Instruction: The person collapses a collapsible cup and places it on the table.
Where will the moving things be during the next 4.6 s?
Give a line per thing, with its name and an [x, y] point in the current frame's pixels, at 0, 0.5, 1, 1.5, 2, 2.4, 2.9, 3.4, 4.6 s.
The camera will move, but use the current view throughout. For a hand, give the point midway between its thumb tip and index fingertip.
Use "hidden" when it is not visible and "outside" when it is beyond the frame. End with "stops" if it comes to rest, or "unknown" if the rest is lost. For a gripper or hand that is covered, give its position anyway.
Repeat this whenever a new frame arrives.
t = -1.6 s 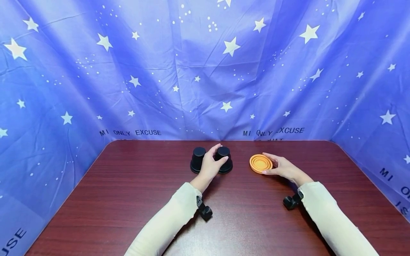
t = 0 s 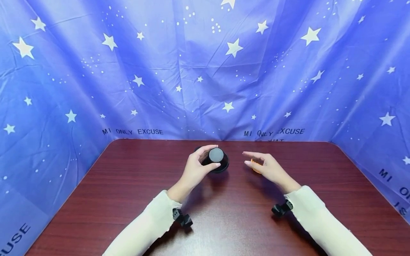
black collapsible cup: [217, 160] [220, 159] [221, 159] [223, 158] [222, 170] [221, 172] [222, 171] [222, 170] [227, 165]
right hand: [247, 158] [233, 158] [234, 155] [237, 153] [234, 162] [232, 163] [229, 161] [230, 160] [236, 155]

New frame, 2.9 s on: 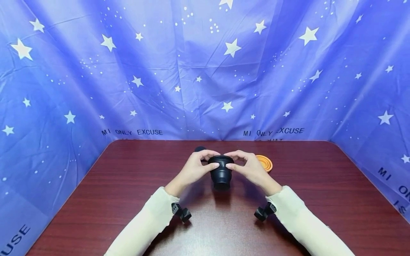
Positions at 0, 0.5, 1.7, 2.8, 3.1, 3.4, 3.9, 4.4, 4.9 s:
black collapsible cup: [221, 171] [222, 169] [226, 165] [222, 169] [224, 166] [225, 163] [223, 164] [222, 169] [222, 170]
left hand: [222, 161] [223, 159] [222, 156] [226, 157] [225, 153] [225, 154] [225, 157] [226, 159] [227, 161]
right hand: [228, 161] [229, 160] [235, 154] [228, 162] [231, 160] [234, 157] [232, 158] [229, 162] [229, 164]

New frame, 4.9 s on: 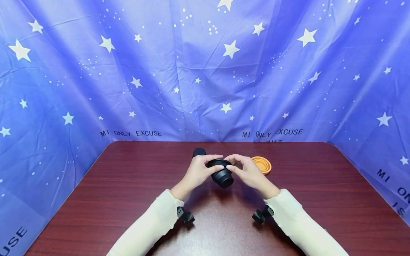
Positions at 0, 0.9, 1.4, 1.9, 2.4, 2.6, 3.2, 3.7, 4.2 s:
black collapsible cup: [220, 171] [224, 162] [223, 163] [222, 169] [227, 160] [227, 160] [224, 163] [225, 170] [227, 165]
left hand: [226, 162] [223, 154] [223, 155] [226, 160] [223, 153] [225, 155] [224, 157] [228, 162] [227, 156]
right hand: [228, 165] [235, 155] [233, 157] [228, 162] [236, 153] [237, 152] [234, 155] [229, 162] [233, 158]

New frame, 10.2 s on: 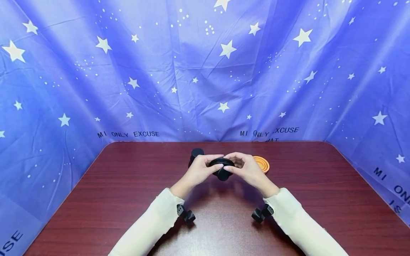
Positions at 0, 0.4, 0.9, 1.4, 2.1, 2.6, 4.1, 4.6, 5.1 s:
left hand: [226, 161] [226, 158] [225, 154] [223, 159] [226, 158] [226, 155] [221, 154] [223, 157] [223, 159]
right hand: [227, 164] [228, 163] [233, 156] [231, 159] [228, 164] [232, 156] [227, 158] stops

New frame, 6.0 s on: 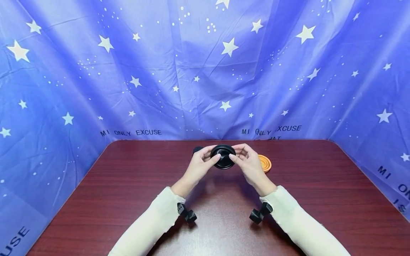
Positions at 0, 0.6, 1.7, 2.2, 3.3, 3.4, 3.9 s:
right hand: [233, 153] [232, 154] [229, 161] [227, 158] stops

